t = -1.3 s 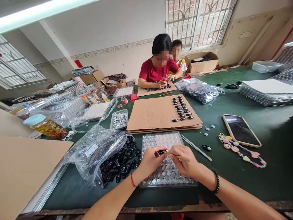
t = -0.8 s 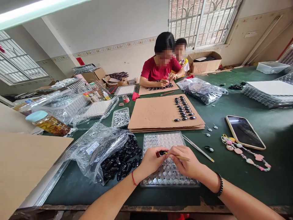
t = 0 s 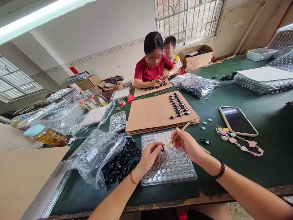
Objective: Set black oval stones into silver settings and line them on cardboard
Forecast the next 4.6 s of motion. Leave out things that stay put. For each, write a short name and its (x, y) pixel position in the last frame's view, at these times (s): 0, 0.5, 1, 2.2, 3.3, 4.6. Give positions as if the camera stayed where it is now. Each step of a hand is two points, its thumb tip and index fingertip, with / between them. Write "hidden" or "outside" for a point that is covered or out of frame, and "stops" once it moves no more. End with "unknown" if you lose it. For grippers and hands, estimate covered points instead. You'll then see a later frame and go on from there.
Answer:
wooden pick-up stick: (179, 134) (180, 137) (181, 135) (184, 131) (179, 136) (179, 143)
black oval stone: (162, 149) (156, 143) (161, 104) (173, 116) stops
left hand: (162, 147)/(165, 146) (158, 142)/(159, 140) (163, 105)/(162, 104) (161, 124)/(162, 119) (152, 146)/(152, 141) (156, 142)/(159, 145)
right hand: (177, 129)/(173, 139) (177, 131)/(173, 142) (179, 128)/(173, 140) (181, 126)/(176, 135) (177, 131)/(174, 138) (172, 142)/(170, 147)

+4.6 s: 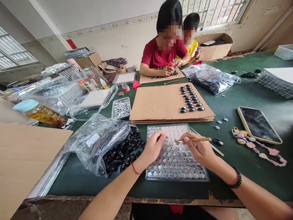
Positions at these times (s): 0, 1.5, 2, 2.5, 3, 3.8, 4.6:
wooden pick-up stick: (195, 140) (195, 152) (193, 150) (192, 155) (200, 129) (194, 133) (203, 129)
black oval stone: (159, 138) (162, 150) (161, 142) (162, 138) (156, 136) (171, 145) (158, 135)
left hand: (167, 136)/(169, 139) (172, 144)/(174, 146) (170, 139)/(172, 142) (171, 137)/(173, 139) (166, 132)/(169, 137) (171, 140)/(178, 148) (159, 130)/(159, 131)
right hand: (186, 138)/(182, 142) (185, 151)/(182, 149) (183, 148)/(179, 149) (181, 151)/(178, 150) (198, 128)/(193, 132) (190, 131)/(185, 134) (200, 127)/(195, 130)

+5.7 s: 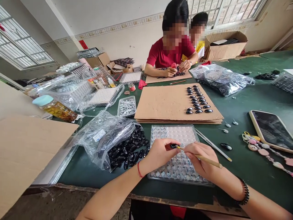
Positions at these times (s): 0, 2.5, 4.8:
wooden pick-up stick: (200, 157) (193, 141) (219, 133)
black oval stone: (174, 146) (188, 105) (188, 105)
right hand: (188, 155)/(184, 156) (189, 143)/(184, 141) (209, 135)/(204, 133)

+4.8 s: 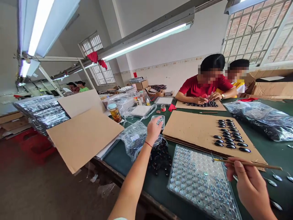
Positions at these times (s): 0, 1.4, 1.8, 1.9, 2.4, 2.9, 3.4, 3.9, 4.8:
wooden pick-up stick: (247, 164) (237, 157) (239, 156) (238, 155) (240, 157) (239, 163) (240, 163) (245, 166) (227, 178)
black oval stone: hidden hidden hidden hidden (200, 149) (197, 157) (201, 160) (201, 163) (199, 165)
black oval stone: hidden hidden hidden hidden hidden (186, 168) (188, 170) (194, 173) (193, 182)
black oval stone: hidden hidden hidden hidden (186, 155) (190, 164) (193, 166) stops
left hand: (164, 124)/(164, 120) (171, 151)/(169, 150) (171, 142)/(167, 142) (174, 144)/(170, 144) (194, 149)/(198, 150) (197, 155)/(201, 160) (200, 158)/(204, 165) (203, 161)/(204, 165) (208, 174)/(210, 170)
right hand: (236, 163)/(231, 161) (234, 157)/(227, 157) (236, 156)/(229, 156) (236, 156)/(229, 156) (234, 157)/(226, 157) (230, 162)/(224, 161) (230, 162)/(225, 161) (235, 167)/(228, 164) (217, 175)/(212, 175)

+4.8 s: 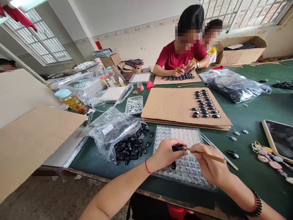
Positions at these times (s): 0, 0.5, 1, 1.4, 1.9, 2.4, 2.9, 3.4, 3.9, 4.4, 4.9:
wooden pick-up stick: (206, 155) (199, 137) (208, 137) (212, 136) (215, 135) (216, 136) (218, 131) (211, 133) (205, 135) (188, 143) (192, 142)
black oval stone: (179, 147) (178, 148) (179, 140) (179, 107) (195, 102) (195, 103) (195, 104) stops
black oval stone: (174, 149) (173, 148) (171, 147) (170, 114) (167, 114) (165, 113) (163, 113) (163, 134) (165, 140) (164, 140) (163, 133)
left hand: (188, 153)/(189, 147) (189, 152)/(188, 150) (181, 139)/(179, 138) (178, 106)/(179, 107) (195, 98)/(193, 101) (195, 99)/(194, 102) (169, 109)/(170, 105) (169, 129)/(170, 125) (173, 132)/(171, 134) (172, 130)/(171, 134) (174, 133)/(172, 135)
right hand: (197, 154)/(192, 156) (199, 138)/(194, 142) (206, 132)/(205, 141) (210, 131)/(208, 140) (213, 128)/(210, 137) (214, 128)/(210, 138) (218, 125)/(213, 135) (208, 128)/(205, 138) (201, 135)/(197, 140) (184, 143)/(179, 142) (188, 143)/(183, 144)

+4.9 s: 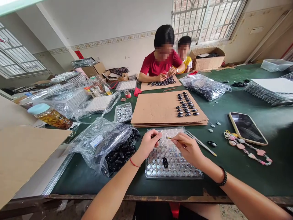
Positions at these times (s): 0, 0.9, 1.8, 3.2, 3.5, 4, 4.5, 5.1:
wooden pick-up stick: (179, 139) (180, 142) (191, 133) (205, 126) (202, 126) (195, 136) (190, 150) (187, 156)
black oval stone: (153, 136) (159, 141) (155, 138) (131, 113) (153, 134) (168, 147) stops
left hand: (163, 134)/(161, 137) (166, 139)/(168, 142) (161, 132)/(159, 137) (141, 112)/(138, 111) (163, 132)/(157, 135) (176, 152)/(174, 149) (176, 152)/(176, 146) (175, 150)/(175, 146)
right hand: (175, 141)/(171, 143) (177, 143)/(172, 143) (187, 134)/(182, 137) (201, 126)/(193, 127) (198, 128)/(190, 129) (189, 139)/(182, 142) (183, 151)/(177, 152) (179, 155)/(175, 155)

